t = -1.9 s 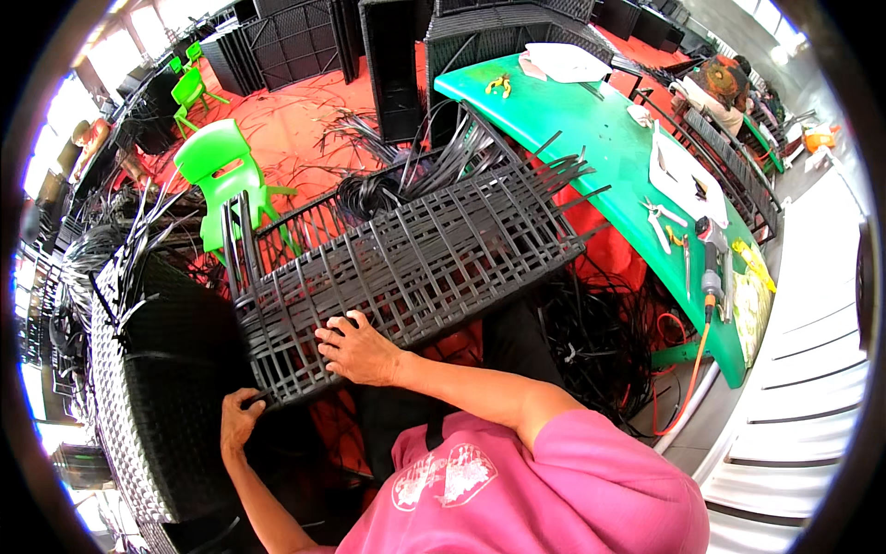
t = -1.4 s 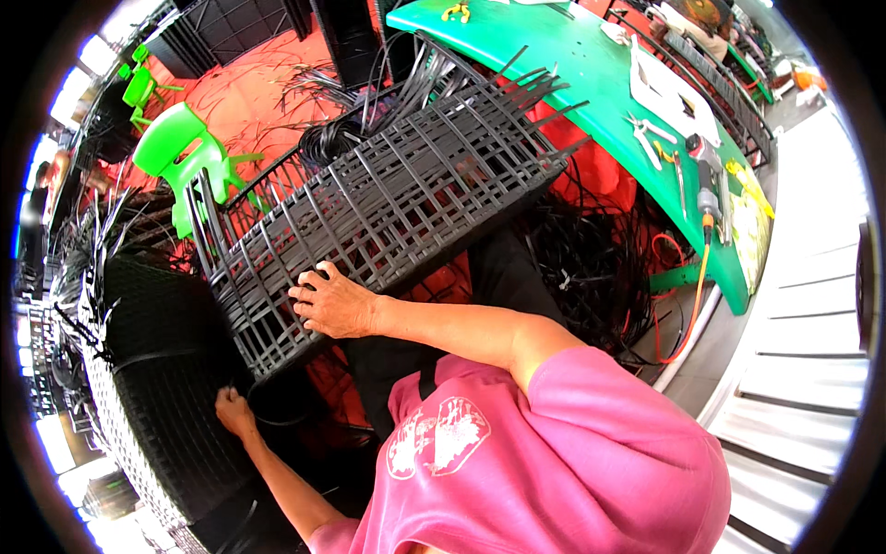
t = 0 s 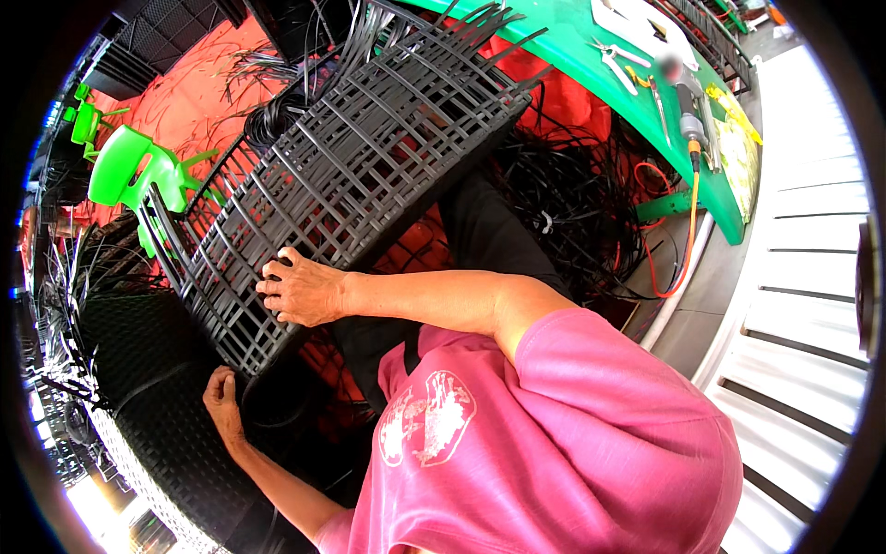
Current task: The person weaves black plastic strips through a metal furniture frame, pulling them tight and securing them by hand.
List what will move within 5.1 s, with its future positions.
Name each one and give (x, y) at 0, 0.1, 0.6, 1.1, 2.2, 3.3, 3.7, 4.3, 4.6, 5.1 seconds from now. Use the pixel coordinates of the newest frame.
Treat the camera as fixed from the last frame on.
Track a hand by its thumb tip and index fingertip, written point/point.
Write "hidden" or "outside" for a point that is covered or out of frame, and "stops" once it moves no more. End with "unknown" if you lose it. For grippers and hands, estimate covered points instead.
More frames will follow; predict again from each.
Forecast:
black plastic weaving strip: (330, 252) (330, 252) (330, 248) (339, 245) (328, 250) (301, 294) (334, 258) (334, 250) (348, 242) (355, 232)
left hand: (231, 375)/(227, 369) (233, 374)/(231, 374) (229, 380)/(230, 384) (236, 358)/(244, 358) (234, 392)/(234, 397) (231, 371)/(214, 358) (232, 375)/(234, 384) (228, 383)/(228, 386) (230, 383)/(230, 384) (226, 389)/(228, 393)
right hand: (283, 316)/(276, 301) (283, 317)/(277, 301) (279, 323)/(272, 304) (292, 304)/(288, 297) (282, 322)/(274, 305) (307, 288)/(286, 276) (353, 227)/(341, 206) (363, 211)/(356, 187) (514, 79)/(538, 86) (515, 78)/(518, 73)

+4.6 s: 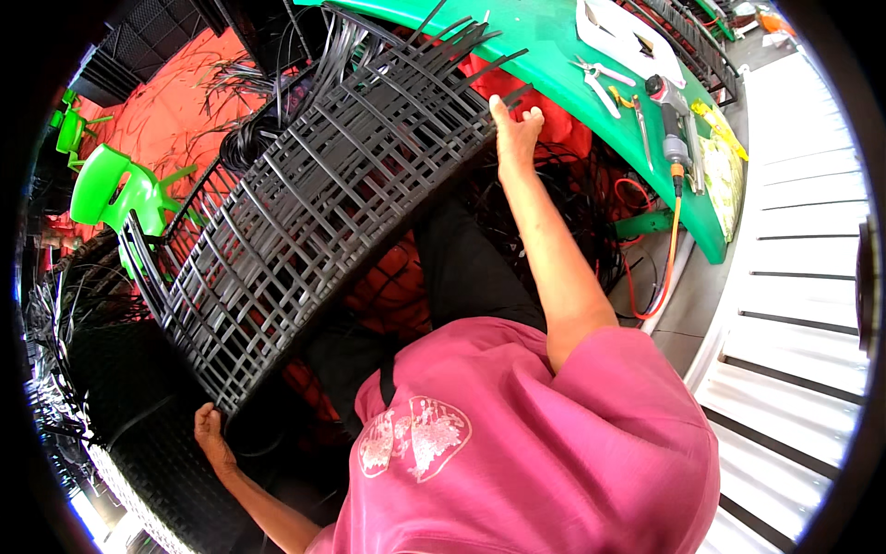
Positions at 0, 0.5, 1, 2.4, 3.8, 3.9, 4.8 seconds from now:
black plastic weaving strip: (321, 269) (324, 267) (325, 263) (324, 269) (315, 285) (313, 289) (302, 304)
left hand: (214, 412)/(214, 412) (210, 417)/(212, 421) (207, 425)/(210, 427) (215, 428)/(218, 428) (324, 295)/(288, 282) (318, 302)/(280, 291) (323, 321)/(291, 310)
right hand: (485, 102)/(511, 107) (487, 98)/(491, 92) (493, 97)/(494, 94) (502, 89)/(506, 94) (376, 256)/(347, 232) (369, 263)/(338, 243) (341, 292)/(317, 285)

